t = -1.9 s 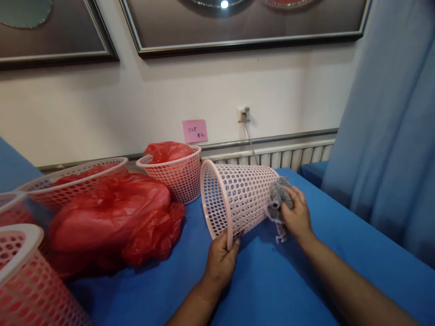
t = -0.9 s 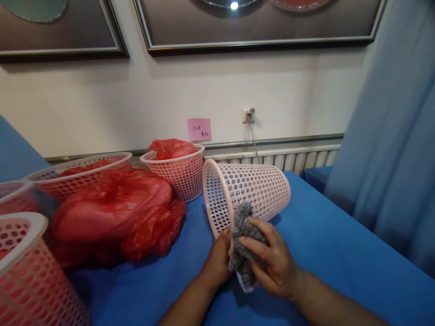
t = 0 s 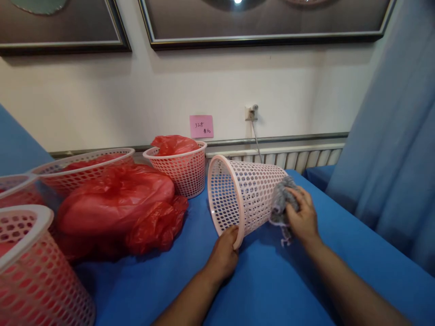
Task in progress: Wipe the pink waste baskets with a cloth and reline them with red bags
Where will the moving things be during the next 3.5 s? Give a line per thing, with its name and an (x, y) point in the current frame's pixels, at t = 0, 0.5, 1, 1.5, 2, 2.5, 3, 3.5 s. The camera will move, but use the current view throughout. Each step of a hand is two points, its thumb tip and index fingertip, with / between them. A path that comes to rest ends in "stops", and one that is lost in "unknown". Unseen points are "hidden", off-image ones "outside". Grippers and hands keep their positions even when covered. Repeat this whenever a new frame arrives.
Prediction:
gray cleaning cloth: (283, 203) (251, 236) (286, 205) (273, 210) (256, 224) (285, 202) (265, 212) (258, 227)
left hand: (241, 246)/(254, 231) (254, 254)/(257, 238) (237, 248)/(247, 231) (243, 247)/(253, 239) (248, 250)/(253, 230) (235, 249)/(246, 233) (239, 248)/(253, 229) unknown
right hand: (288, 206)/(284, 193) (264, 256)/(247, 245) (289, 201)/(287, 191) (279, 217)/(275, 201) (265, 241)/(252, 227) (283, 202)/(286, 189) (274, 221)/(268, 205) (268, 235)/(257, 217)

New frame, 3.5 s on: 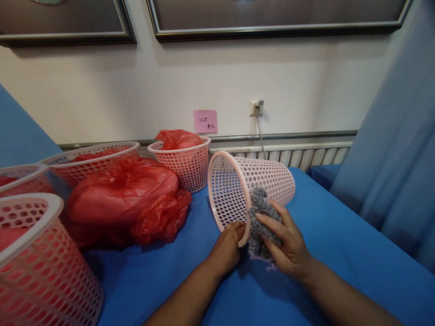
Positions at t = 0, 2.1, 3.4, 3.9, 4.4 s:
pink perforated waste basket: hidden (247, 190) (256, 189) (249, 185) (249, 189)
gray cleaning cloth: (261, 222) (295, 201) (251, 224) (263, 208) (295, 201)
right hand: (270, 230)/(260, 212) (295, 195)/(296, 186) (267, 238)/(253, 229) (272, 219)/(265, 203) (298, 193)/(298, 183)

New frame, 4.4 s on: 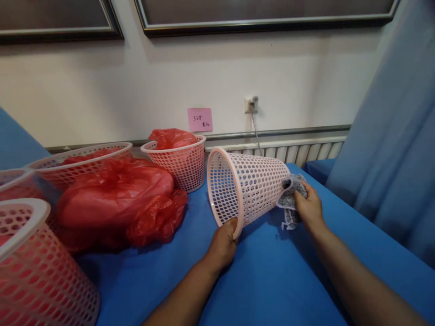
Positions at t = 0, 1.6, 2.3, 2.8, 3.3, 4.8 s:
gray cleaning cloth: (291, 197) (290, 196) (294, 196) (269, 203) (257, 221) (260, 220)
left hand: (241, 232)/(252, 222) (253, 237)/(264, 228) (242, 236)/(252, 220) (249, 237)/(263, 224) (252, 237)/(261, 230) unknown
right hand: (294, 188)/(293, 179) (292, 190)/(293, 181) (295, 190)/(294, 182) (276, 211)/(271, 195) (266, 232)/(255, 214) (271, 228)/(260, 211)

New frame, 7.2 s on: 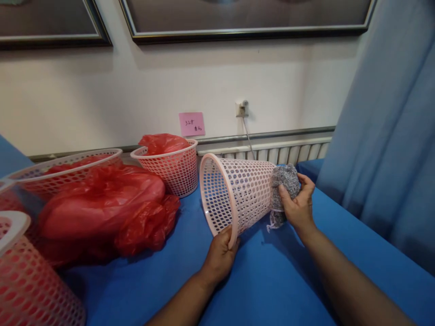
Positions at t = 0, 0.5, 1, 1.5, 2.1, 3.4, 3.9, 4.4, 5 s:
gray cleaning cloth: (284, 188) (264, 192) (245, 204) (283, 191) (243, 206) (252, 200) (280, 191) (233, 224) (249, 210)
left hand: (240, 237)/(248, 222) (237, 237)/(245, 222) (239, 242)/(248, 224) (238, 237)/(251, 226) (231, 232)/(235, 222) (240, 236)/(252, 226) (243, 237)/(253, 227) (231, 237)/(231, 220) (239, 238)/(251, 226)
right hand: (278, 189)/(294, 174) (259, 205)/(269, 182) (250, 230)/(243, 215) (282, 192)/(284, 178) (257, 224)/(245, 211) (261, 217)/(254, 198) (279, 193)/(281, 180) (249, 249)/(229, 240) (258, 227)/(247, 210)

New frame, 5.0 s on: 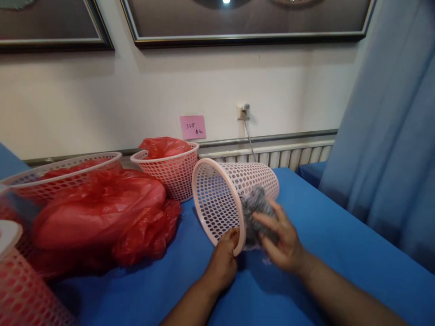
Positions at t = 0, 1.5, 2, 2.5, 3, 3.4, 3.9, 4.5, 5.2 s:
gray cleaning cloth: (256, 216) (287, 195) (248, 222) (288, 195) (251, 226) (283, 193) (251, 227) (291, 193) (302, 188)
left hand: (246, 246)/(257, 232) (238, 243)/(248, 228) (240, 242)/(243, 225) (238, 248)/(249, 232) (246, 248)/(249, 229) (241, 243)/(249, 231) (244, 250)/(255, 234) (242, 243)/(250, 230) (238, 240)/(243, 225)
right hand: (266, 234)/(254, 216) (285, 196)/(287, 184) (261, 249)/(244, 235) (286, 197)/(289, 184) (263, 253)/(252, 229) (284, 203)/(286, 184) (264, 247)/(254, 220) (290, 196)/(293, 183) (303, 187)/(291, 181)

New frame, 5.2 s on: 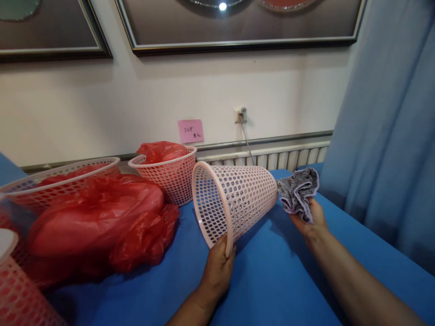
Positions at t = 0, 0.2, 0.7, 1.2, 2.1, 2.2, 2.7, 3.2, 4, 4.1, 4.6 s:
pink perforated waste basket: (232, 201) (232, 201) (237, 203) (245, 200) (233, 198) (239, 198) (233, 203) (233, 198) (234, 197) (235, 197) (236, 202)
gray cleaning cloth: (298, 190) (302, 190) (284, 188) (254, 221) (250, 216) (239, 232) (282, 196) (237, 237) (247, 229) (243, 230) hidden
left hand: (236, 244)/(241, 229) (236, 243)/(242, 229) (245, 250)/(256, 238) (250, 256)/(252, 235) (243, 247)/(249, 236) (240, 247)/(241, 236) (243, 251)/(255, 239) (242, 249)/(237, 233) (244, 246)/(250, 236) (242, 245)/(243, 236) (239, 247)/(246, 233)
right hand: (299, 189)/(288, 183) (304, 187)/(291, 180) (279, 193)/(288, 177) (260, 245)/(256, 230) (258, 233)/(251, 212) (251, 254)/(236, 240) (281, 197)/(285, 184) (251, 260)/(236, 245) (254, 249)/(244, 228) (253, 254)/(240, 238) unknown

